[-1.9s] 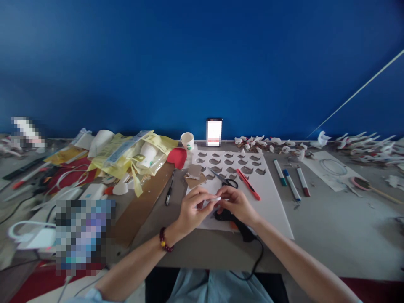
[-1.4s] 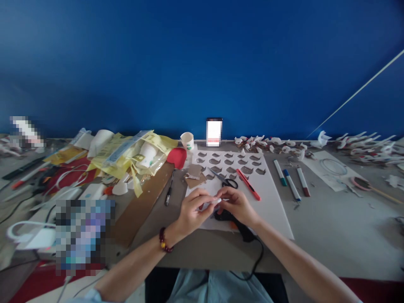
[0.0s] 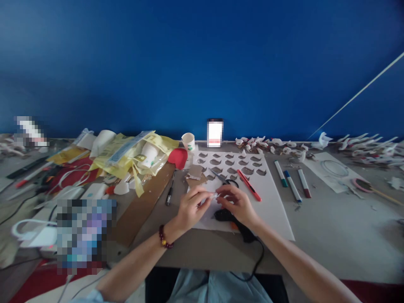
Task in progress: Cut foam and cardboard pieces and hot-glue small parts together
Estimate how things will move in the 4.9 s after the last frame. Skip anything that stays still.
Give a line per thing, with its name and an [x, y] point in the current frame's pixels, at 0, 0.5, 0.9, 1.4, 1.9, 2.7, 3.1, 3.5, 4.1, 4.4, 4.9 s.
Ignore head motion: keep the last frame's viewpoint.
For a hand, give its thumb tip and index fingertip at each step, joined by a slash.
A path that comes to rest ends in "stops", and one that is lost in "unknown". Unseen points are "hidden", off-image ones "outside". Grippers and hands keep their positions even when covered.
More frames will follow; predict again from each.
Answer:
small white foam craft piece: [215, 195] [215, 194] [216, 194] [216, 195] [223, 185] [220, 189] [217, 189] [215, 191] [212, 195] stops
small brown cardboard scrap: [196, 172] [196, 172] [196, 172] [196, 172] [196, 172] [196, 172] [196, 172] [196, 172] [188, 165] [184, 161] [177, 167]
left hand: [209, 199]/[214, 196] [211, 200]/[215, 196] [211, 201]/[215, 194] [214, 205]/[216, 205] [211, 200]/[214, 201] [183, 172]/[184, 181] [188, 173]/[188, 173] [193, 177]/[190, 169] [185, 172]/[184, 169] [178, 167]/[180, 166] [176, 168]/[176, 165]
right hand: [218, 198]/[216, 192] [220, 196]/[217, 195] [221, 196]/[218, 195] [223, 195]/[218, 194] [231, 186]/[228, 185] [230, 192]/[223, 191] [225, 190]/[221, 190] [224, 191]/[217, 191] [221, 194]/[216, 192] [209, 199]/[202, 196] [188, 148]/[188, 141]

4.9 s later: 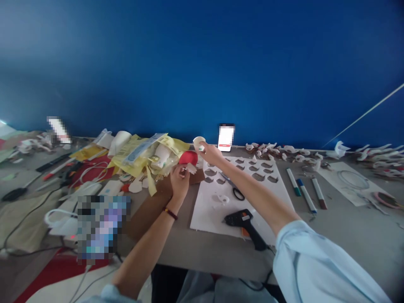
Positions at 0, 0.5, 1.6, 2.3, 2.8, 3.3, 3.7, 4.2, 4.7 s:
white paper cup with green print: [199, 144] [200, 148] [192, 167] [204, 175] [203, 178] [201, 175] [201, 175] [208, 178] [212, 181]
black-handled scissors: [234, 189] [234, 189] [234, 189] [236, 186] [236, 188] [240, 190] [237, 199] [235, 204] [232, 203]
right hand: [199, 151]/[199, 144] [205, 157]/[205, 156] [211, 177]/[208, 175] [239, 194]/[243, 196] [241, 193]/[241, 193] [240, 197]/[241, 196] [238, 209]/[243, 207] [235, 214]/[240, 211] [233, 215]/[239, 211]

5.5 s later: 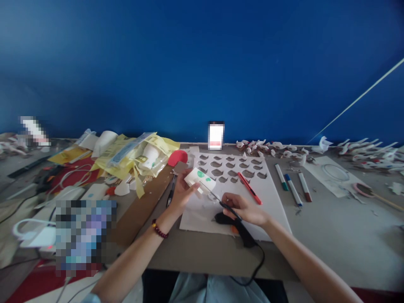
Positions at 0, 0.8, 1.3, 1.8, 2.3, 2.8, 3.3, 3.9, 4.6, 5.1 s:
white paper cup with green print: [200, 181] [201, 181] [200, 180] [200, 180] [202, 180] [206, 184] [206, 184] [209, 184] [206, 183] [200, 174]
black-handled scissors: [220, 202] [220, 202] [220, 202] [221, 202] [221, 201] [221, 201] [221, 200] [223, 200] [223, 200] [226, 192]
left hand: [198, 182]/[191, 172] [199, 183]/[191, 173] [199, 183]/[191, 173] [199, 182]/[191, 173] [192, 179]/[191, 172] [199, 183]/[196, 175] [199, 184]/[196, 174] [196, 182]/[200, 172] [194, 180]/[196, 171] [189, 176]/[187, 166]
right hand: [221, 213]/[227, 209] [220, 213]/[228, 209] [220, 213]/[227, 208] [219, 214]/[227, 208] [219, 214]/[228, 208] [221, 209]/[229, 207] [221, 209]/[228, 207] [221, 210]/[229, 206] [222, 207]/[228, 206] [226, 199]/[229, 198]

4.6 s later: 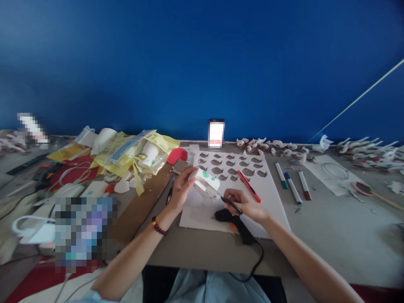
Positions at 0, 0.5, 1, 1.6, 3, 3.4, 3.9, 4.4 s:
white paper cup with green print: [206, 181] [200, 171] [202, 169] [200, 168] [203, 170] stops
black-handled scissors: [223, 198] [226, 190] stops
left hand: [194, 177]/[196, 168] [189, 173]/[187, 164] [195, 178]/[189, 169] [194, 177]/[187, 168] [199, 181]/[191, 170] stops
right hand: [222, 205]/[228, 204] [226, 196]/[229, 196] [227, 193]/[231, 194] [225, 196]/[234, 195] [224, 195]/[230, 196] stops

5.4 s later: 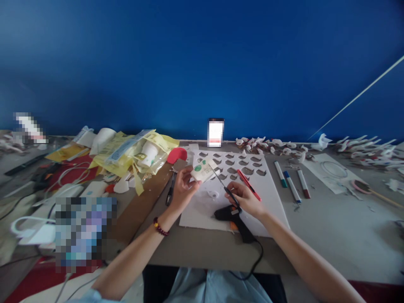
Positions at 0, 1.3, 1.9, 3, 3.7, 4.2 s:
white paper cup with green print: [204, 170] [204, 171] [209, 180] [191, 162] [179, 160] [177, 151]
black-handled scissors: [225, 187] [225, 187] [235, 179] stops
left hand: [199, 181]/[191, 171] [199, 180]/[191, 171] [198, 184]/[200, 171] [190, 172]/[181, 165] [181, 170]/[173, 162] [181, 170]/[168, 154]
right hand: [223, 195]/[230, 195] [222, 195]/[230, 195] [228, 186]/[236, 183] stops

